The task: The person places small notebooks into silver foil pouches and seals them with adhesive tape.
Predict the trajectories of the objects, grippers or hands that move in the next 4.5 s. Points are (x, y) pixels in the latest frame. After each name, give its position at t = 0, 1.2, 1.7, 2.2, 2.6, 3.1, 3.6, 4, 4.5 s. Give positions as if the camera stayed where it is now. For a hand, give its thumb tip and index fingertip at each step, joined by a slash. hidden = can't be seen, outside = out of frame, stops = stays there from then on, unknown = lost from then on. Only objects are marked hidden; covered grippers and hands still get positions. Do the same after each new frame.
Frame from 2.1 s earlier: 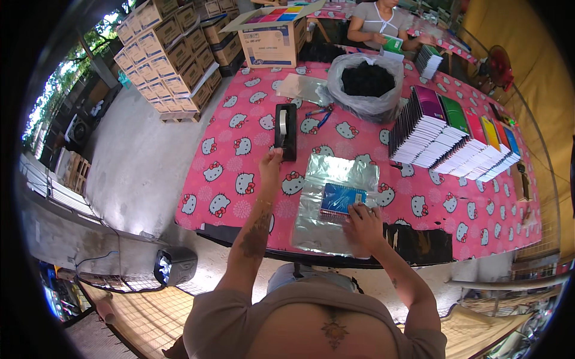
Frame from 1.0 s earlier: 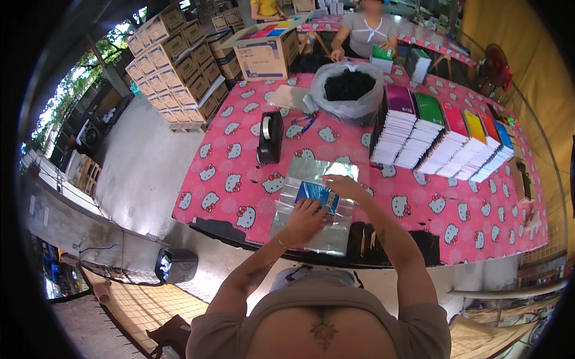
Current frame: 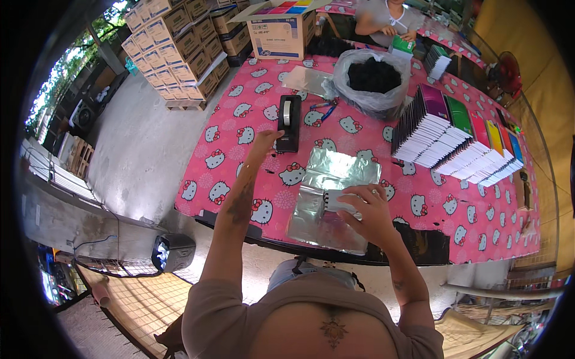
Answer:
left hand: (282, 132)/(281, 132) (332, 193)/(336, 190) (336, 183)/(335, 162) (327, 208)/(337, 200) (338, 197)/(340, 184) (277, 134)/(274, 135) (272, 141)/(273, 144) (338, 191)/(336, 183) (353, 190)/(357, 164)
right hand: (342, 214)/(343, 201) (353, 223)/(364, 198) (359, 192)/(362, 175) (348, 213)/(346, 203) (345, 202)/(351, 183) (342, 198)/(349, 184) (343, 197)/(350, 184) (345, 198)/(352, 184) (352, 194)/(360, 183)

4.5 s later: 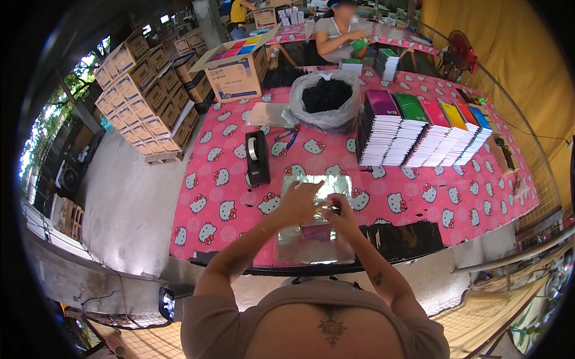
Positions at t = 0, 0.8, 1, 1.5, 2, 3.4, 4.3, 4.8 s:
wrapped bundle of small spiral notebooks: (317, 222) (311, 220) (315, 222) (310, 227) (307, 227) (313, 224) (311, 231) (313, 225)
left hand: (324, 205)/(322, 181) (298, 215)/(300, 209) (259, 180)/(259, 178) (252, 179)/(255, 181) (250, 185)/(250, 186) (313, 207)/(304, 184) (305, 230)/(307, 220) (313, 213)/(309, 214)
right hand: (325, 209)/(330, 197) (322, 223)/(321, 205) (331, 207)/(331, 196) (296, 233)/(297, 219) (292, 231)/(294, 216) (322, 227)/(320, 211) (320, 231)/(316, 218) (319, 221)/(321, 206)

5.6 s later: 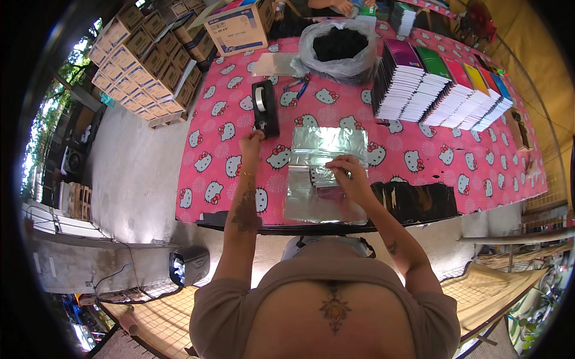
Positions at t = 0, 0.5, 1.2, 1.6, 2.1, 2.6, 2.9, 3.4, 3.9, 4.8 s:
wrapped bundle of small spiral notebooks: (328, 180) (329, 179) (297, 174) (212, 130) (213, 119) stops
blue spiral notebook: hidden hidden hidden hidden (507, 80) (515, 94) (530, 127) (478, 187) stops
red spiral notebook: hidden hidden hidden hidden (490, 82) (490, 82) (502, 81) (447, 185) (447, 185) hidden
yellow spiral notebook: hidden hidden hidden hidden (478, 80) (478, 80) (478, 80) (478, 80) (460, 168) (471, 173)
pink spiral notebook: hidden hidden hidden hidden (462, 75) (462, 75) (462, 75) (462, 75) (492, 128) (488, 182)
green spiral notebook: hidden hidden hidden hidden (438, 64) (438, 64) (438, 64) (438, 64) (438, 64) (448, 46)
left hand: (260, 131)/(261, 134) (326, 169)/(326, 161) (296, 184)/(285, 172) (218, 129)/(207, 143) (380, 168)/(385, 143) (500, 113)/(505, 96) (505, 94)/(505, 90) (457, 155)/(448, 153) (478, 127)/(479, 117) (443, 54)/(438, 52)
right hand: (335, 172)/(329, 162) (335, 171)/(340, 154) (326, 187)/(337, 153) (344, 190)/(348, 178) (406, 152)/(381, 143) (501, 108)/(507, 92) (519, 135)/(521, 128) (462, 151)/(460, 145) (453, 187)/(450, 180) (447, 92)/(444, 78)

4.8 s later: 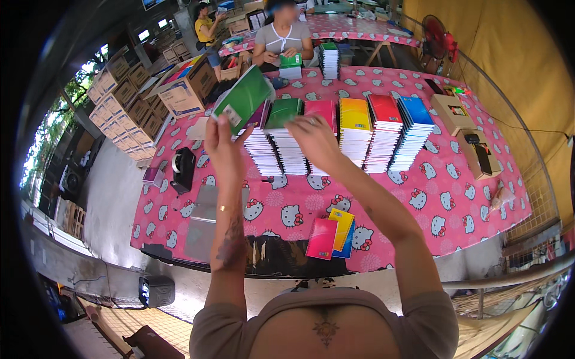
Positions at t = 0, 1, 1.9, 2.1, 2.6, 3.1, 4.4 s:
stack of multicolored spiral notebooks: (331, 236) (331, 236) (335, 240) (333, 237) (304, 247) (281, 236) (280, 233)
green spiral notebook: (243, 100) (331, 221) hidden hidden hidden hidden hidden
purple spiral notebook: (258, 116) (258, 116) (331, 214) (332, 236) (303, 242) hidden hidden
left hand: (221, 116)/(232, 112) (307, 224)/(314, 212) (327, 248)/(332, 235) (320, 236)/(316, 226) (293, 264)/(295, 242) (281, 255)/(274, 221) (280, 246)/(271, 217)
right hand: (299, 139)/(289, 126) (356, 224)/(351, 216) (356, 225)/(350, 217) (350, 234)/(355, 228) (310, 236)/(306, 237) (274, 251)/(299, 225) (280, 243)/(296, 221)

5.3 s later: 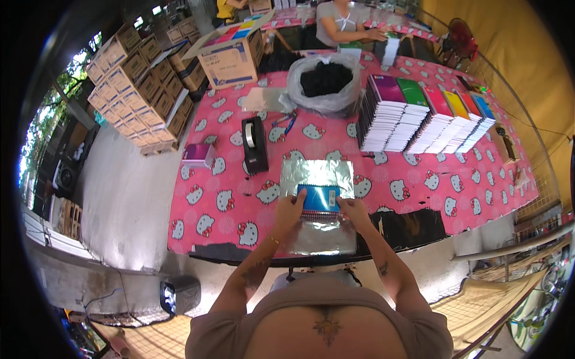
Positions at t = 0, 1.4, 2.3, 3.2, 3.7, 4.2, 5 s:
left hand: (306, 191)/(297, 201) (299, 239)/(297, 233) (288, 200)/(289, 201) (284, 189)/(286, 190) (320, 170)/(320, 166) (316, 167)/(321, 160) (316, 202)/(318, 194)
right hand: (338, 199)/(337, 207) (331, 240)/(332, 237) (342, 199)/(341, 201) (307, 227)/(307, 205) (312, 225)/(309, 207) (313, 225)/(307, 206) (308, 221)/(309, 200)

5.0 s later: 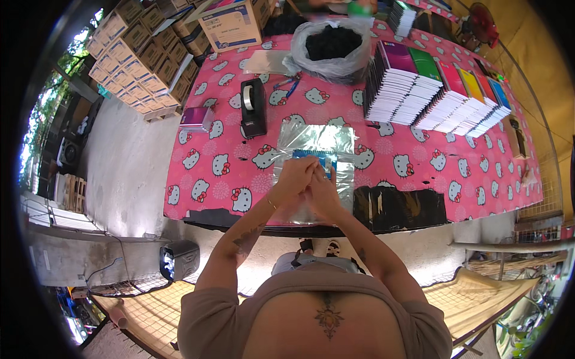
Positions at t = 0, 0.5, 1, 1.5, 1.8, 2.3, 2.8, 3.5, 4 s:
stack of multicolored spiral notebooks: (315, 167) (317, 163) (316, 164) (312, 165) (315, 164) (310, 164) (311, 160) (285, 155) (324, 177)
pile of shiny plastic sheets: (314, 172) (314, 172) (314, 172) (314, 172) (314, 172) (314, 172) (314, 172) (330, 176) (328, 173)
left hand: (314, 169)/(317, 161) (308, 171)/(306, 157) (251, 115)/(251, 119) (239, 143)/(238, 146) (305, 153)/(303, 159) (308, 174)/(293, 172) (296, 172)/(294, 161) (285, 175)/(267, 153) (277, 164)/(269, 140)
right hand: (305, 188)/(307, 167) (324, 179)/(324, 164) (323, 182)/(324, 167) (322, 183)/(321, 170) (323, 184)/(322, 171) (319, 180)/(318, 163) (334, 131)/(323, 140) (350, 157)/(356, 137) (330, 188)/(328, 176)

